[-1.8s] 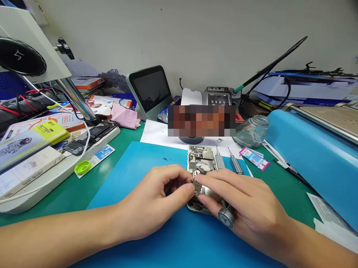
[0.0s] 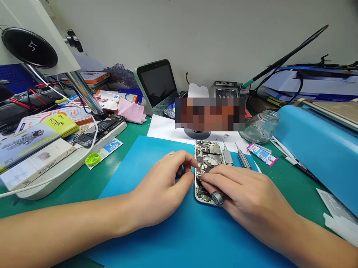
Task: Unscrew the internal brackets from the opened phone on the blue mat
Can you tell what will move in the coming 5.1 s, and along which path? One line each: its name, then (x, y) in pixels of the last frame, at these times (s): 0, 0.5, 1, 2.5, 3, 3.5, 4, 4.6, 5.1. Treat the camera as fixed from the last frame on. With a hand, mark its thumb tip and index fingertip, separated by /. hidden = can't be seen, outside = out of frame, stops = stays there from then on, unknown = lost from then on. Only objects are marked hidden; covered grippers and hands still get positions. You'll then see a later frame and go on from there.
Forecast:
gray precision screwdriver: (218, 197) (220, 200) (220, 205) (232, 213) (232, 214) (225, 190) (256, 208) (226, 196) (232, 194)
small silver metal bracket: (200, 177) (199, 178) (199, 177) (201, 180) (201, 181) (204, 182) stops
left hand: (192, 172)/(197, 172) (193, 176)/(197, 174) (196, 177)/(198, 177) (194, 194)/(197, 196) (194, 193)/(199, 193) (199, 194)/(194, 199) (205, 200)/(203, 199) (218, 215)/(209, 193) (216, 210)/(209, 194)
right hand: (212, 180)/(203, 184) (210, 182)/(201, 184) (218, 183)/(201, 185) (224, 187)/(208, 190) (225, 188)/(212, 195) (226, 194)/(215, 182) (223, 192)/(224, 168) (222, 202)/(211, 164) (235, 201)/(228, 205)

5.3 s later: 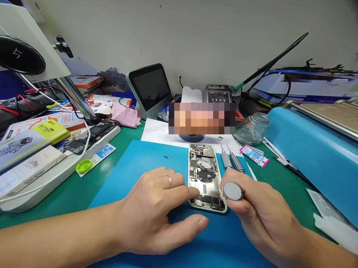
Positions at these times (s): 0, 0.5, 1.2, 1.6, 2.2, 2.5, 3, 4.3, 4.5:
gray precision screwdriver: (232, 191) (259, 206) (207, 157) (171, 156) (170, 156) (177, 149) (174, 151) (239, 169) (236, 172)
left hand: (204, 214)/(200, 203) (203, 216)/(201, 212) outside outside outside outside outside (187, 179)/(195, 178) (190, 183)/(198, 183)
right hand: (236, 206)/(231, 209) (224, 187)/(257, 219) (202, 171)/(201, 137) (170, 145)/(177, 141) (168, 169)/(161, 129) (172, 158)/(166, 136) (170, 157)/(166, 144) (225, 171)/(254, 146) (223, 174)/(251, 149)

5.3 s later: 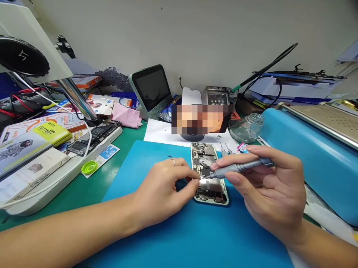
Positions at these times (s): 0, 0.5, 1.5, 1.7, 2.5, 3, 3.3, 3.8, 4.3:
right hand: (226, 172)/(250, 149) (224, 173)/(248, 151) (222, 171)/(244, 147) stops

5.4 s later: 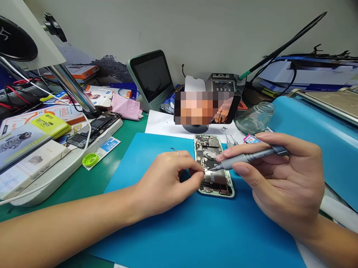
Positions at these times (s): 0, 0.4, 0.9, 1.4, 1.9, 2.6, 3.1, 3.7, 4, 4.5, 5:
gray precision screwdriver: (246, 158) (246, 158) (246, 158) (246, 158) (246, 158) (232, 139) (233, 145) (221, 150) (218, 150) (213, 152) (211, 150)
left hand: (201, 173)/(206, 179) (201, 172)/(207, 178) (201, 173)/(207, 179) (200, 174)/(206, 180) (200, 173)/(206, 179) (213, 207)/(223, 195) (214, 214)/(217, 183) (216, 211)/(207, 175) (217, 213)/(206, 173) (217, 213)/(205, 177) (214, 212)/(204, 184)
right hand: (230, 163)/(261, 135) (230, 164)/(258, 137) (231, 164)/(261, 136) (230, 163)/(258, 137) (229, 163)/(258, 136) (223, 144)/(251, 106) (224, 149)/(243, 119) (214, 157)/(224, 127) (211, 158)/(219, 129) (211, 161)/(216, 130) (211, 161)/(205, 132)

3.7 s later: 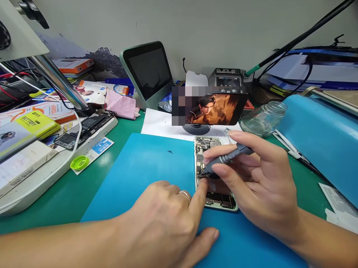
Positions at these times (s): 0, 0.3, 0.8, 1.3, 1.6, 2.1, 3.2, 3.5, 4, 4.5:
gray precision screwdriver: (225, 159) (220, 160) (215, 162) (213, 162) (211, 166) (211, 164) (211, 168) stops
left hand: (216, 228)/(207, 183) (218, 230)/(206, 181) (218, 230)/(205, 185) (213, 228)/(204, 193) (212, 228)/(201, 199) (214, 227)/(204, 193) (213, 226)/(203, 193) (213, 226)/(202, 196) (212, 225)/(200, 203) (212, 225)/(200, 203)
right hand: (215, 166)/(229, 133) (213, 167)/(224, 135) (212, 170)/(220, 136) (212, 172)/(207, 140) (215, 171)/(205, 145) (214, 169)/(204, 142) (212, 173)/(206, 148) (216, 176)/(205, 155) (212, 178)/(205, 155) (212, 179)/(206, 155)

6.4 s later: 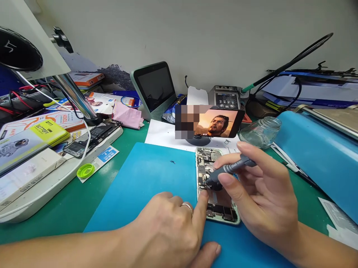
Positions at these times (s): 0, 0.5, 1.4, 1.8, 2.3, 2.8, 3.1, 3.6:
left hand: (217, 244)/(207, 194) (219, 247)/(211, 206) (221, 249)/(210, 207) (218, 240)/(204, 221) (171, 160)/(173, 159) (171, 156)/(171, 161) (173, 151)/(173, 156) (172, 153)/(179, 148)
right hand: (222, 176)/(239, 143) (223, 168)/(242, 135) (221, 173)/(239, 141) (222, 173)/(238, 141) (222, 174)/(240, 143) (220, 171)/(236, 138) (221, 171)/(237, 139) (221, 171)/(239, 137)

